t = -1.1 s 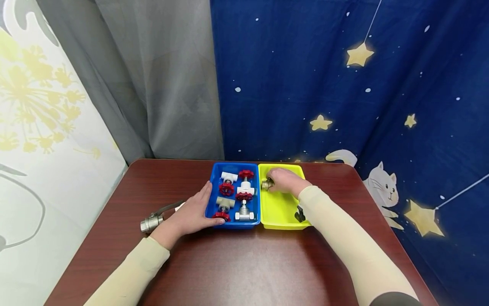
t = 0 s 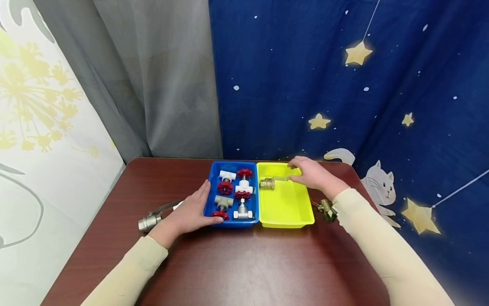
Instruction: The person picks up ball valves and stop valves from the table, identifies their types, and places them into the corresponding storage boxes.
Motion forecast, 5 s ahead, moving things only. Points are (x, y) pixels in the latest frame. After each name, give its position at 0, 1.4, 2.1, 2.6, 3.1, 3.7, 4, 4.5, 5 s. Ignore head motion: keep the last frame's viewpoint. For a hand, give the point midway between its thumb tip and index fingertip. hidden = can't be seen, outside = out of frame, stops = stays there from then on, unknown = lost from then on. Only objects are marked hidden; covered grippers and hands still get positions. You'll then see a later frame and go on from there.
brass ball valve with orange lever: (325, 207) (325, 207) (323, 204) (322, 203) (322, 203) (323, 201) (324, 199) (327, 191) (324, 181)
right hand: (284, 173) (318, 196) (318, 207) (320, 208) (319, 207) (322, 205) (323, 205) (325, 194) (320, 184)

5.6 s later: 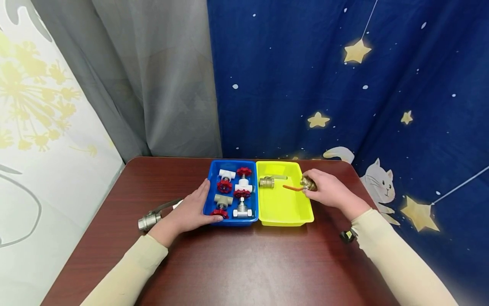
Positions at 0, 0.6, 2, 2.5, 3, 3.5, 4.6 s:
brass ball valve with orange lever: (306, 184) (301, 184) (288, 175) (284, 178) (280, 182) stops
right hand: (300, 186) (293, 187) (282, 179) (280, 182) (279, 184) stops

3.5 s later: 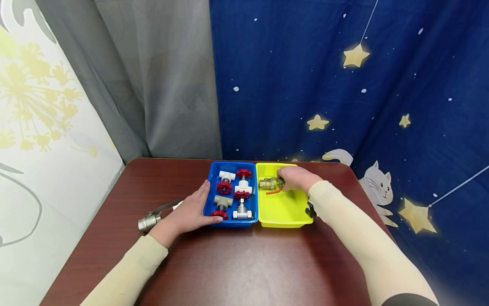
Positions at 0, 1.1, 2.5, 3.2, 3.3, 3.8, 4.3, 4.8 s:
right hand: (278, 188) (277, 189) (277, 191) (275, 186) (275, 184) (285, 184) (299, 192) (305, 198)

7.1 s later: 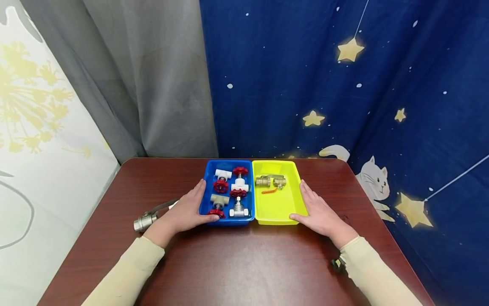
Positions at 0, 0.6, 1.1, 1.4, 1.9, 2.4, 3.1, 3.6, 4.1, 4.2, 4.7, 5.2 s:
silver ball valve with long gray lever: (144, 222) (144, 222) (144, 222) (148, 220) (149, 218) (150, 217) (151, 217) (153, 210) (171, 202) (180, 198) (219, 194) (251, 191)
left hand: (207, 198) (194, 190) (153, 203) (147, 216) (148, 219) (149, 222) (148, 222) (152, 215) (173, 204) (181, 201) (218, 193) (252, 192)

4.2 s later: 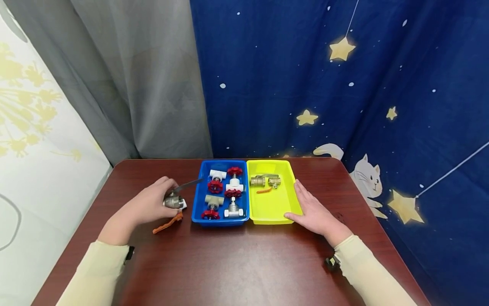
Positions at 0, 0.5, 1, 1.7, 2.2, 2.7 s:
silver ball valve with long gray lever: (173, 200) (213, 194) (245, 191) (269, 189) stops
left hand: (175, 202) (212, 194) (247, 193) (268, 188) (267, 192) (266, 193)

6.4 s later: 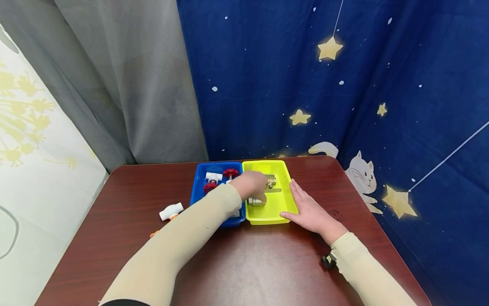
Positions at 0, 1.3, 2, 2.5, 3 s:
left hand: (259, 198) (173, 196) (174, 210) (174, 217) (172, 215)

